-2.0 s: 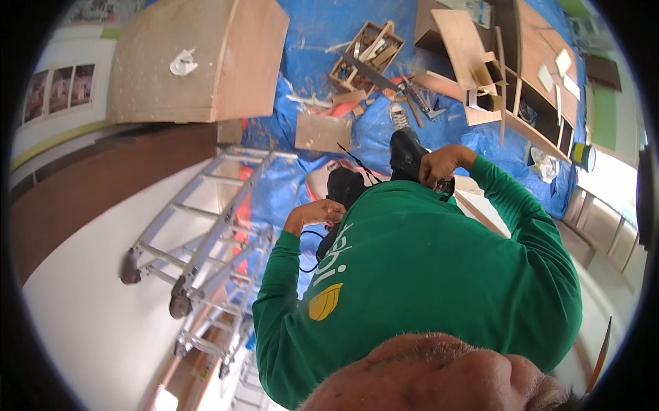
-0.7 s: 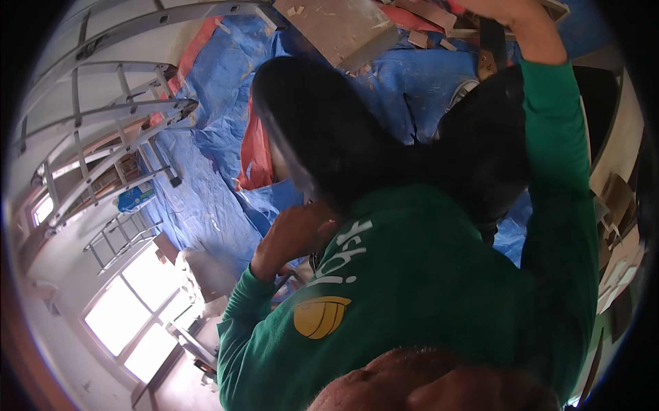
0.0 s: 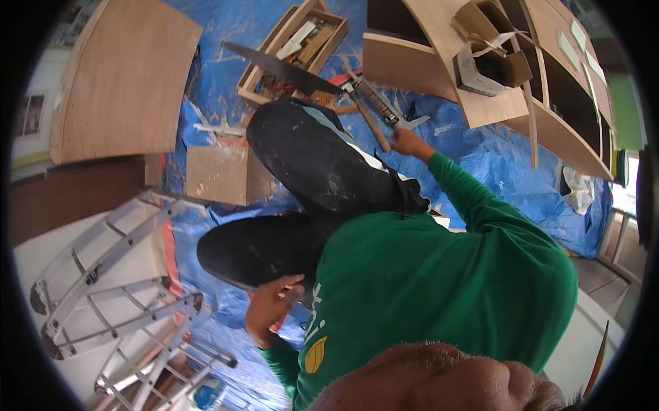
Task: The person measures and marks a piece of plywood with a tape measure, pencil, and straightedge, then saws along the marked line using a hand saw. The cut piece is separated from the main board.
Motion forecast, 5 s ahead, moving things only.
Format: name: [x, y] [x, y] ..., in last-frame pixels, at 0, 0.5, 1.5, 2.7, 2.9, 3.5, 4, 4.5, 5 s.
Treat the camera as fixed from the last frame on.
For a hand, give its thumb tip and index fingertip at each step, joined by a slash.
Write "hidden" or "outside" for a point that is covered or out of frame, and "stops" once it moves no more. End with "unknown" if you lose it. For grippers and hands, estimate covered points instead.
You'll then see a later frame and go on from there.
red tape measure: [380, 159] [436, 174] stops
plywood board: [453, 51] [453, 51] [453, 51] [453, 51] [453, 51] [453, 51] [453, 51] [453, 51] [458, 25]
white and grey box of screws: [486, 70] [486, 70] [490, 70] [477, 175] [482, 172] stops
small brown cardboard box: [482, 25] [482, 25] [482, 25] [482, 25] [482, 25] [481, 42] [431, 125] [450, 121] [450, 121]
left hand: [299, 292]/[298, 280] [275, 165]/[284, 141] [274, 163]/[278, 142] [277, 175]/[280, 158] [273, 177]/[275, 162] [256, 182]/[250, 167] [258, 178]/[252, 164] [259, 193]/[253, 178] [264, 182]/[254, 176]
right hand: [390, 146]/[396, 144] [422, 150]/[424, 144] [503, 64]/[504, 55] [488, 174]/[487, 172] [488, 128]/[488, 135] [477, 45]/[486, 38] [423, 141]/[430, 136] [428, 161]/[427, 160] [500, 49]/[500, 50]

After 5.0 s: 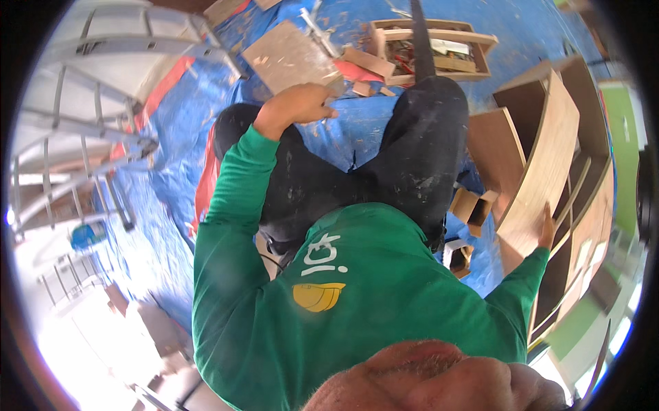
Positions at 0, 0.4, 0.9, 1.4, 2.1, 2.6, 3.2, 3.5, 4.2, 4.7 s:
red tape measure: [434, 230] [434, 230] [434, 230] hidden hidden [482, 161] [308, 135] [289, 143] [278, 165] [294, 166]
plywood board: [544, 164] [542, 165] [426, 124] [301, 138] [308, 112] [305, 101] stops
yellow pencil: hidden hidden hidden hidden hidden hidden hidden hidden [484, 243] [344, 146]
left hand: [334, 115]/[327, 100] [334, 100]/[337, 79] [314, 26]/[323, 9] [257, 128]/[259, 126] [264, 126]/[243, 114] [350, 163]/[293, 85] [313, 164]/[285, 117] [298, 174]/[266, 126] [295, 191]/[263, 143] [335, 184]/[291, 117]
right hand: [549, 205]/[546, 204] [560, 207]/[552, 221] [484, 127]/[469, 120] [444, 144]/[421, 150] [418, 227]/[430, 219] [458, 160]/[461, 140] [437, 93]/[447, 90] [422, 80]/[433, 77] unknown

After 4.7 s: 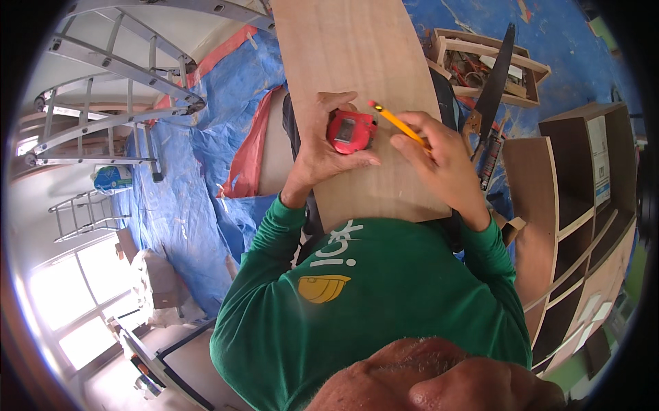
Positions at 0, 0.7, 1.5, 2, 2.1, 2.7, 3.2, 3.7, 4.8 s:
red tape measure: [350, 132] [362, 169] [300, 224] [325, 205] [323, 206] [323, 210] [321, 212] [311, 211] [320, 217]
yellow pencil: [399, 124] [453, 128] [462, 164] [475, 143] [480, 143] [559, 183] [494, 230] [492, 228] [460, 247]
left hand: [379, 165]/[352, 93] [376, 180]/[376, 149] [316, 222]/[309, 223] [337, 207]/[331, 207] [336, 207]/[329, 207] [337, 211]/[328, 209] [336, 212]/[328, 211] [327, 212]/[321, 209] [335, 215]/[331, 213]
right hand: [401, 141]/[403, 130] [440, 158]/[445, 159] [447, 184]/[453, 184] [461, 162]/[468, 163] [464, 165]/[470, 167] [540, 177]/[519, 168] [472, 231]/[464, 218] [453, 225]/[455, 217] [439, 226]/[441, 220]

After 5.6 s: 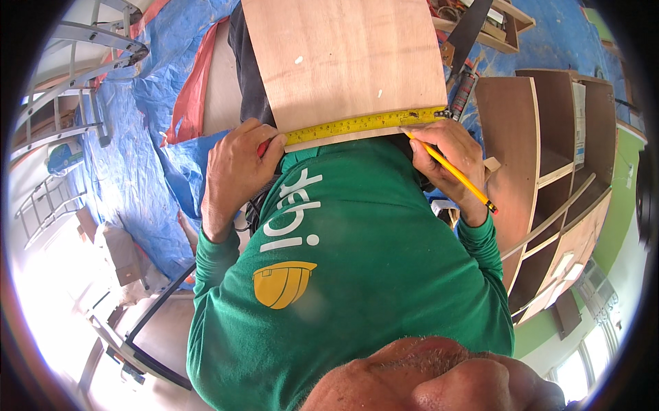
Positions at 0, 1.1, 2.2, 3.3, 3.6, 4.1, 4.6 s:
plywood board: [345, 57] [345, 57] [345, 34] outside outside outside outside
yellow pencil: [451, 170] [458, 173] [448, 157] [457, 133] [464, 127] hidden hidden
right hand: [415, 142]/[419, 133] [434, 135]/[467, 116] [423, 129]/[452, 105] [424, 119]/[443, 97] [432, 122]/[448, 95] unknown

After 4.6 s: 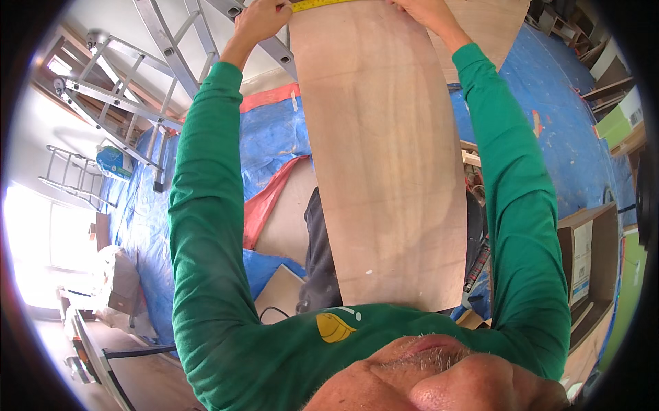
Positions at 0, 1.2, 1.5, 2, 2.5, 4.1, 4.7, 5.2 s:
red tape measure: [280, 8] [276, 9] [275, 8] [237, 95] hidden hidden hidden hidden
plywood board: [379, 154] [379, 154] [379, 154] [379, 154] [374, 198] [380, 164] [377, 161] [404, 167]
yellow pencil: hidden outside [430, 32] [505, 117] [454, 287] [466, 179] [532, 363] [512, 359]
long wooden straightedge strip: [569, 334] [569, 334] [569, 334] [569, 334] [569, 334] [569, 334] [556, 350] [581, 288]
left hand: [287, 8]/[285, 8] [281, 8]/[278, 8] [282, 9]/[279, 9] [236, 86]/[243, 92] [301, 265]/[306, 272] [313, 150]/[318, 142] [324, 150]/[323, 139] [443, 87]/[451, 86]
right hand: outside outside/[390, 0] outside [473, 86]/[460, 90] [453, 256]/[460, 249] [454, 182]/[455, 184] [537, 364]/[539, 365] [526, 337]/[516, 339]

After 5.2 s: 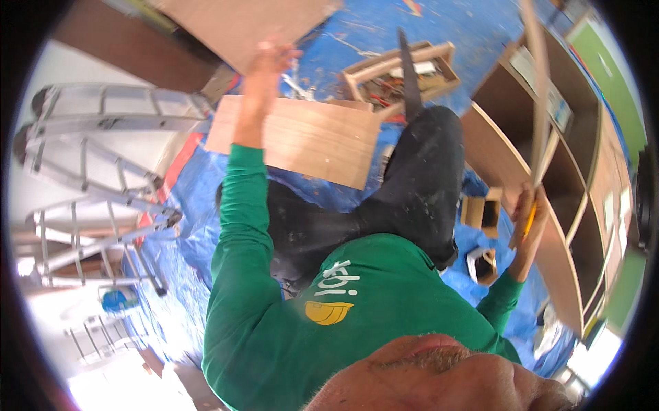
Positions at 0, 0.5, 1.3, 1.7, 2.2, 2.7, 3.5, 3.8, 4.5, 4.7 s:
plywood board: [299, 139] [299, 139] [299, 139] [299, 139] [299, 139] [299, 139] [293, 146] [282, 158] stops
yellow pencil: [530, 219] [367, 176] [313, 136] [315, 135] [327, 124] [386, 144] [380, 147] [367, 180] stops
long wooden straightedge strip: [541, 103] [282, 164] [279, 152] [271, 160] [274, 158] [299, 124] [313, 112] [305, 126] [304, 133] [302, 136]
left hand: [263, 49]/[278, 39] [248, 123]/[257, 117] [235, 122]/[242, 114] [230, 122]/[233, 112] [225, 121]/[230, 113] [269, 116]/[268, 114] [250, 149]/[234, 151] [239, 144]/[221, 147] [267, 116]/[248, 114] [263, 120]/[240, 119]
right hand: [528, 189]/[520, 197] [333, 184]/[322, 173] [271, 145]/[277, 142] [270, 132]/[258, 135] [276, 121]/[262, 130] [377, 148]/[378, 142] [379, 146]/[382, 143] [370, 179]/[371, 175] stops

